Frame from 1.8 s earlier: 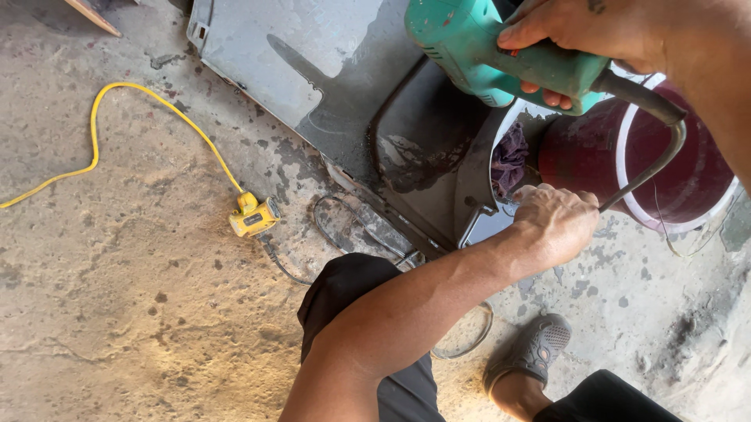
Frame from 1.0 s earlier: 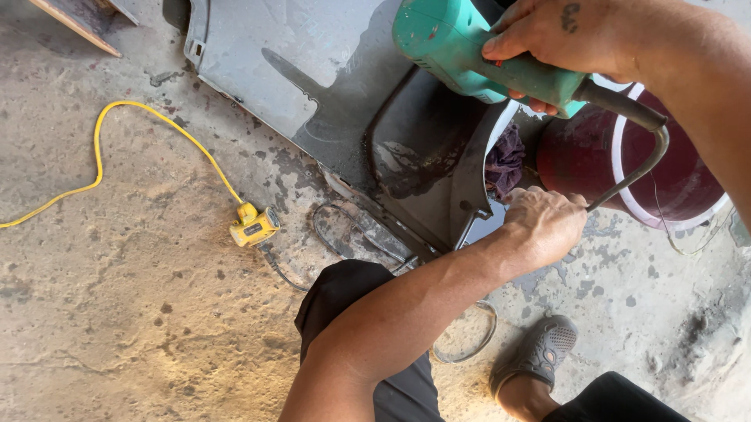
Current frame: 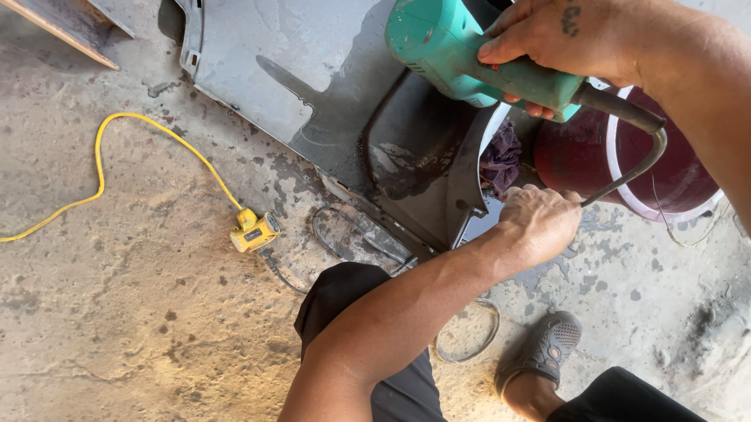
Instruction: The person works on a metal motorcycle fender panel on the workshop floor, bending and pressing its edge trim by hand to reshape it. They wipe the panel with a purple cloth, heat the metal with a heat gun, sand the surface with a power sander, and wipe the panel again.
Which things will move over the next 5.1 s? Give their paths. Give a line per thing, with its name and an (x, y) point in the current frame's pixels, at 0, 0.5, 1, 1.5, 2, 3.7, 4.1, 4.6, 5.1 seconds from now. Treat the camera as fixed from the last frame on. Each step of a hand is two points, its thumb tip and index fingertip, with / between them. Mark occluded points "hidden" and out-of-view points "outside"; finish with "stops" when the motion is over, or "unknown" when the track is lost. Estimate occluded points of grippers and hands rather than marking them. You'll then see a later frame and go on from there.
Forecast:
teal heat gun: (473, 62) (503, 63) (509, 57) (531, 70) (696, 134) (626, 250) (643, 236) stops
gray fender panel: (357, 111) (357, 111) (357, 111) (357, 111) (357, 111) (367, 77) stops
left hand: (562, 222)/(560, 207) (549, 230)/(551, 215) (548, 233)/(551, 219) (538, 224)/(536, 225) (415, 102)/(424, 101) (463, 117)/(459, 91) (461, 107)/(466, 88) (464, 108)/(466, 92) (457, 104)/(457, 93)
right hand: (485, 48)/(491, 71) (524, 50)/(516, 69) (523, 44)/(514, 48) (551, 66)/(530, 52) (689, 150)/(643, 118) (568, 273)/(572, 258) (474, 148)/(478, 115) (470, 150)/(477, 107) (475, 147)/(483, 106)

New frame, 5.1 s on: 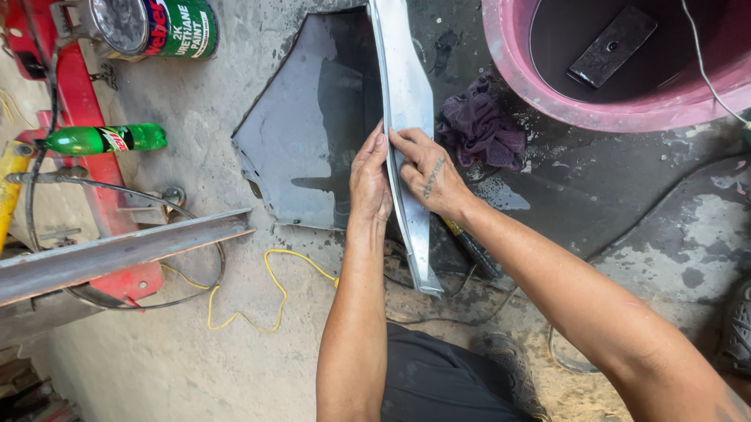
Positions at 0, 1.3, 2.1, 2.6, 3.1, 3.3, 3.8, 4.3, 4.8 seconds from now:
gray fender panel: (350, 134) (351, 148) (357, 149) (352, 153) (355, 155) (353, 154) (352, 153) (350, 158) (353, 169)
left hand: (380, 135)/(388, 115) (378, 107)/(389, 88) (399, 136)/(396, 112) (393, 154)/(392, 126) (404, 206)/(396, 153) (411, 202)/(395, 145) (410, 200)/(390, 135) (395, 169)/(386, 128) (394, 137)/(383, 113)
right hand: (411, 166)/(389, 129) (400, 158)/(398, 97) (393, 197)/(405, 157) (406, 190)/(399, 155) (408, 188)/(397, 156) (410, 188)/(398, 157) (415, 199)/(396, 163) (405, 198)/(403, 150) (413, 194)/(395, 150)

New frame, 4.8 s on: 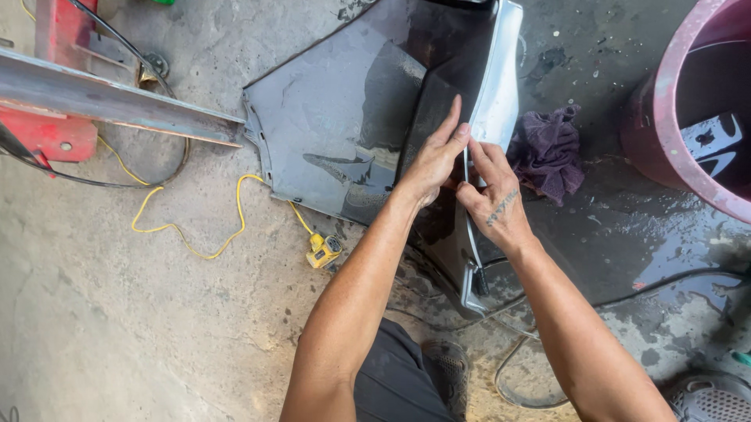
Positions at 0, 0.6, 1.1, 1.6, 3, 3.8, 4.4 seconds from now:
gray fender panel: (393, 135) (389, 142) (392, 143) (396, 143) (415, 134) stops
left hand: (466, 123)/(460, 94) (482, 121)/(494, 140) (476, 136)/(484, 114) (481, 168)/(480, 117) (460, 145)/(471, 137) (446, 136)/(459, 143) (442, 133)/(463, 139)
right hand: (465, 188)/(468, 136) (473, 196)/(482, 141) (484, 187)/(487, 148) (487, 197)/(475, 151) (481, 200)/(477, 149) (471, 194)/(471, 144) (477, 191)/(468, 148)

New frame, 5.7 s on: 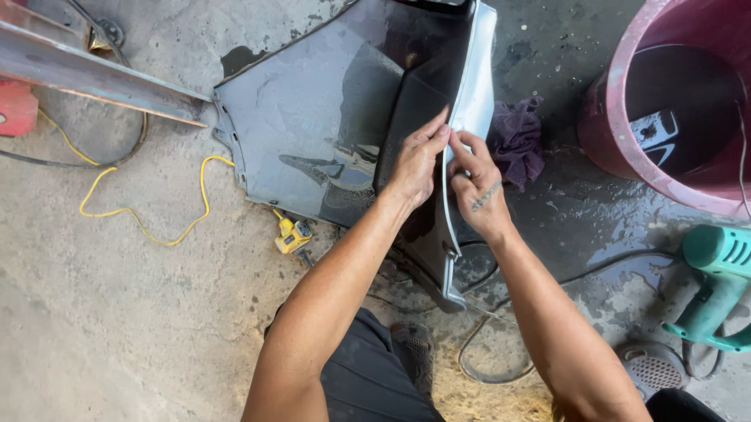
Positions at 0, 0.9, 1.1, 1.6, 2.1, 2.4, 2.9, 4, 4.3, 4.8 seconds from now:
gray fender panel: (370, 135) (385, 131) (381, 133) (366, 142) (377, 147) (375, 132) (374, 123) (400, 132) (394, 123) (392, 127)
purple cloth: (516, 141) (516, 141) (516, 141) (519, 137) (388, 79) (458, 111) (438, 131) (387, 102) (411, 132) (428, 105)
left hand: (446, 125)/(451, 106) (442, 121)/(458, 110) (455, 152)/(445, 119) (447, 136)/(434, 100) (363, 56)/(373, 38) (459, 122)/(457, 96) (434, 111)/(434, 91) (363, 96)/(382, 87) (407, 130)/(416, 120) (424, 110)/(432, 96)
right hand: (460, 180)/(447, 137) (463, 178)/(451, 131) (482, 169)/(471, 127) (531, 148)/(537, 120) (476, 165)/(503, 128) (453, 186)/(486, 138) (424, 212)/(481, 137) (425, 209)/(456, 142) (427, 202)/(455, 131) (429, 196)/(441, 130)

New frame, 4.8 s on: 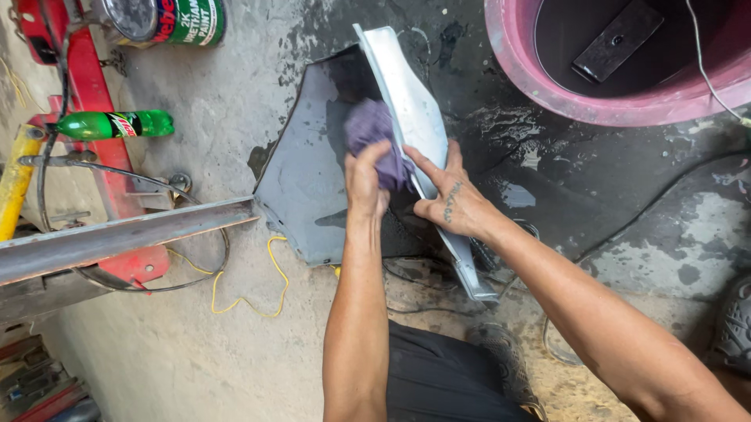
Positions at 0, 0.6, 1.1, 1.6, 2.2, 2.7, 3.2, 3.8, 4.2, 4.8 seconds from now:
gray fender panel: (366, 164) (358, 173) (358, 174) (344, 179) (348, 180) (360, 178) (360, 177) (361, 172) (359, 174) (356, 186)
purple cloth: (375, 138) (384, 150) (395, 178) (454, 142) (410, 112) (470, 155) (521, 143) stops
left hand: (380, 140)/(385, 123) (384, 144)/(386, 129) (396, 169)/(395, 152) (412, 178)/(375, 139) (448, 218)/(406, 162) (431, 207)/(417, 177) (405, 113)/(422, 126) (411, 115)/(427, 125) (401, 141)/(418, 139) (335, 229)/(312, 243)
right hand: (419, 211)/(404, 149) (416, 211)/(406, 158) (414, 219)/(410, 160) (473, 160)/(477, 98) (421, 125)/(400, 82) (492, 158)/(473, 117) (411, 202)/(456, 137) (410, 208)/(461, 140) (426, 186)/(438, 137) (429, 192)/(453, 134)

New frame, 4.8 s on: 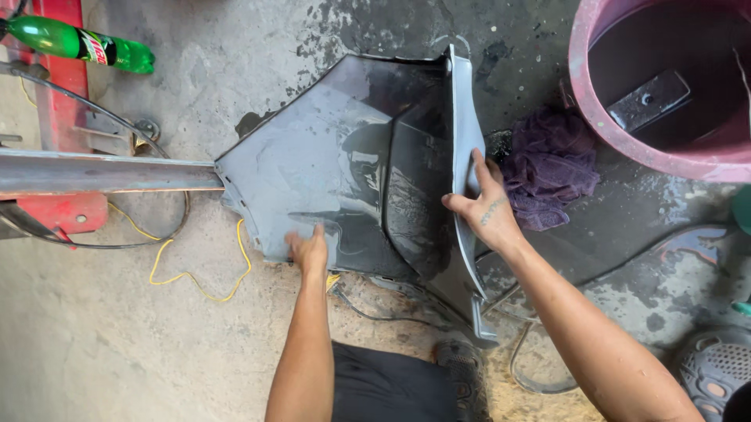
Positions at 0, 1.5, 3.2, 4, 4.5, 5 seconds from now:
teal heat gun: (743, 217) (743, 217) outside (468, 164) (416, 143) (424, 121)
gray fender panel: (370, 176) (414, 183) hidden hidden (344, 281) (337, 289)
left hand: (324, 218)/(294, 227) (384, 246)/(325, 186) unknown
right hand: (443, 199)/(476, 148) (458, 180)/(439, 152) outside (535, 192)/(511, 138) (439, 154)/(429, 131) (440, 119)/(428, 117)

